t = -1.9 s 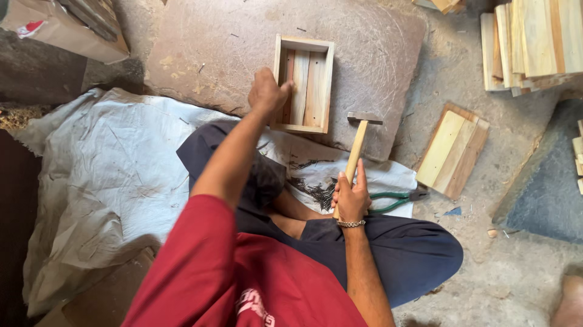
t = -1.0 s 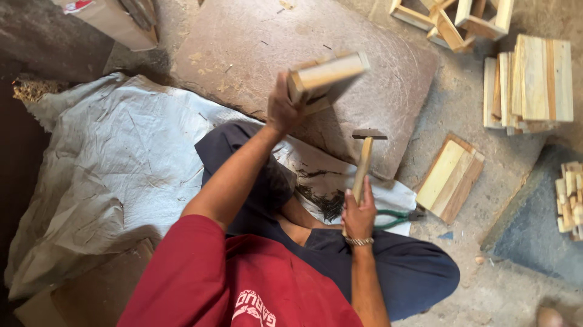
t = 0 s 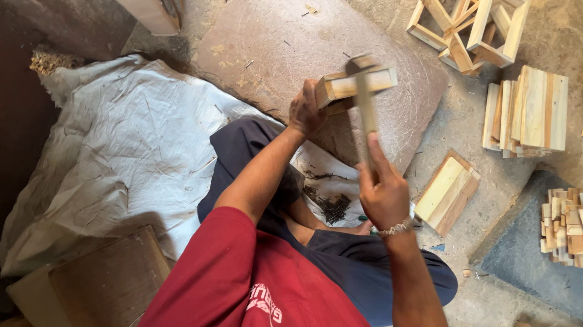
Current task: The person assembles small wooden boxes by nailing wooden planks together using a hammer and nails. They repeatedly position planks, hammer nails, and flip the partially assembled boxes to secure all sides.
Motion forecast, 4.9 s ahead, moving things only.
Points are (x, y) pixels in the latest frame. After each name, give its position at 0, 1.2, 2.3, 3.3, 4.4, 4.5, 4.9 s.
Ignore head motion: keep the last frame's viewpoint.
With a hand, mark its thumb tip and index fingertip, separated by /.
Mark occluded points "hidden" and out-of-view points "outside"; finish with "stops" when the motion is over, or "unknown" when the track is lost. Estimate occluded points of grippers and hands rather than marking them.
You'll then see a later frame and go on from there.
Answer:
small wooden box with slatted bottom: (355, 89) (333, 95) (334, 89) hidden hidden hidden hidden
hammer with wooden handle: (367, 116) (406, 172) (384, 168) (373, 166) stops
open rectangular wooden frame: (498, 29) (498, 29) (498, 29) (498, 29) (498, 29) (498, 29) (520, 42)
left hand: (325, 98)/(317, 85) (336, 82)/(333, 81) (322, 82)/(323, 75) (309, 79)/(304, 81) (336, 77)/(320, 74) (338, 75)/(322, 73) (341, 74)/(327, 73)
right hand: (368, 165)/(383, 135) (386, 210)/(408, 190) (371, 176)/(383, 166) outside (453, 69)/(459, 64) (486, 51)/(492, 45) (503, 25)/(516, 24)

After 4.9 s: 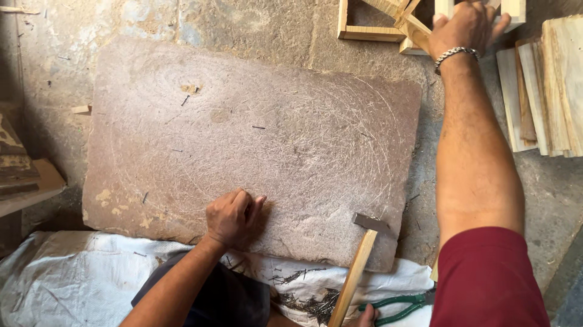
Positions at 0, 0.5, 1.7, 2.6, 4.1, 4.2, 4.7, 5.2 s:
open rectangular wooden frame: (480, 11) (364, 136) (300, 236) outside (273, 210) (274, 210) (269, 225) (250, 232)
yellow, tan and brown three-strip wooden panel: (466, 232) (466, 232) (466, 232) (466, 232) (494, 228) (495, 226) (469, 292) (287, 235)
left hand: (263, 198)/(247, 207) (255, 187)/(244, 195) (240, 253)/(237, 238) (239, 310)/(220, 302) (229, 214)/(220, 206) (230, 211)/(222, 206) (236, 216)/(227, 205) (221, 203)/(225, 202)
right hand: (441, 16)/(456, 8) (429, 193)/(427, 181) (359, 258)/(363, 243) outside/(412, 324) (453, 242)/(526, 226) (451, 240)/(527, 227) outside/(437, 255) (294, 300)/(314, 221)

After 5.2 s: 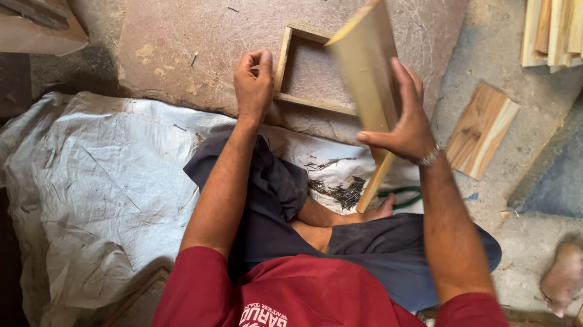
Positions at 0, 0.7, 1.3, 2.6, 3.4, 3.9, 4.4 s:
hammer with wooden handle: (383, 168) (383, 168) (383, 168) (383, 168) (383, 168) (406, 125) (399, 119)
open rectangular wooden frame: (319, 71) (280, 54) (331, 64) stops
yellow, tan and brown three-strip wooden panel: (366, 73) (336, 63) (333, 58) (360, 51) (364, 54) (379, 50) (405, 58)
left hand: (268, 52)/(269, 55) (267, 57)/(269, 54) (273, 59)/(270, 54) (270, 51)/(272, 44) (272, 49)/(271, 52) (378, 40)/outside (392, 60)/(382, 24)
right hand: (358, 141)/(394, 62) (347, 121)/(386, 71) (356, 112)/(378, 82) (364, 105)/(392, 85) (366, 107)/(399, 84) (402, 135)/(432, 134) (416, 118)/(437, 106)

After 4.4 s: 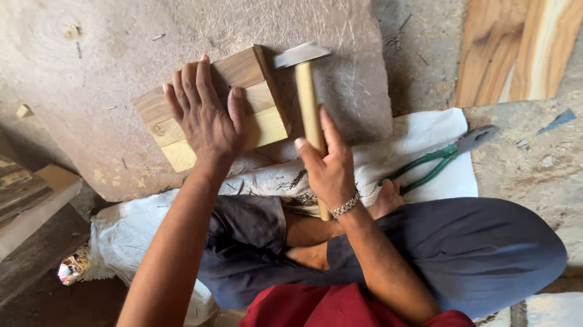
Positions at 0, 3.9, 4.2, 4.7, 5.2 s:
hammer with wooden handle: (312, 123) (341, 112) stops
yellow, tan and brown three-strip wooden panel: (211, 109) (259, 96) (245, 98) (224, 93) (289, 154)
left hand: (236, 88)/(200, 58) (172, 122)/(180, 133) (172, 133)/(174, 130) (176, 135)/(173, 126) (232, 188)/(225, 172)
right hand: (303, 135)/(327, 99) (298, 117)/(309, 85) (290, 121)/(299, 97) (278, 120)/(296, 83) (355, 172)/(353, 158)

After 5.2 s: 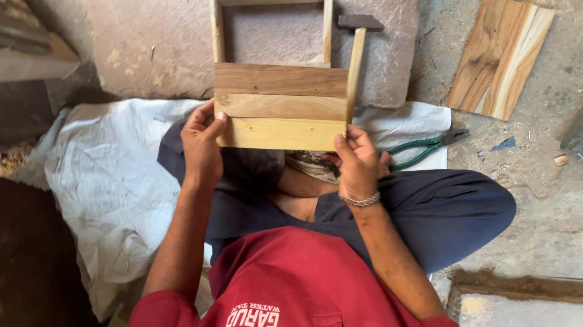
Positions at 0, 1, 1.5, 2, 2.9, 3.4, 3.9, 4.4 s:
hammer with wooden handle: (353, 82) (353, 82) (353, 82) (339, 113) (338, 77) (217, 113) (218, 107) (198, 109)
open rectangular wooden frame: (272, 32) (260, 21) (215, 20) (247, 41) (257, 34) (266, 33) (269, 25) (275, 19)
yellow, tan and brown three-strip wooden panel: (281, 107) (439, 16) (416, 36) stops
left hand: (222, 112)/(219, 96) (217, 10)/(194, 6) (184, 41)/(162, 30) (201, 46)/(187, 34) (204, 45)/(192, 33) (200, 38)/(202, 39) (203, 40)/(199, 38) (203, 39)/(202, 34)
right hand: (339, 135)/(339, 125) (459, 67)/(442, 55) (351, 111)/(376, 102) (335, 155)/(351, 129) (340, 137)/(351, 102) (264, 167)/(257, 132) (255, 153)/(246, 117) (252, 154)/(236, 123)

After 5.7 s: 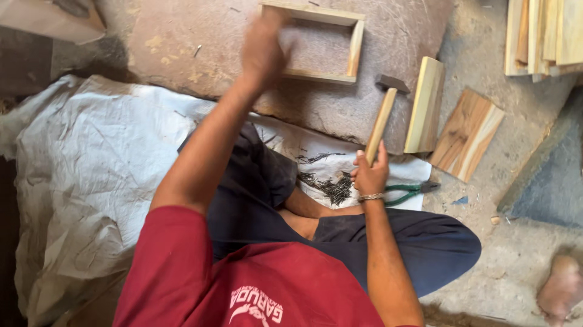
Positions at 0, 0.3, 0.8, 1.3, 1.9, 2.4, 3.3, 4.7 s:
hammer with wooden handle: (380, 127) (366, 128) stops
open rectangular wooden frame: (311, 43) (311, 51) (301, 62) (305, 35) stops
yellow, tan and brown three-strip wooden panel: (424, 105) (424, 105) (428, 99) (455, 102) (315, 46) (297, 34) (296, 29) (298, 28)
left hand: (299, 46)/(286, 27) (302, 82)/(309, 81) (288, 89)/(290, 86) (288, 76)/(281, 61) (248, 27)/(250, 23) (246, 23)/(242, 12) (247, 11)/(247, 9) (245, 21)/(246, 21)
right hand: (360, 153)/(381, 139) (392, 149)/(409, 141) (439, 136)/(427, 135) (471, 136)/(470, 134) (374, 59)/(367, 58) (324, 86)/(350, 65) (325, 77)/(352, 60) (334, 76)/(354, 62)

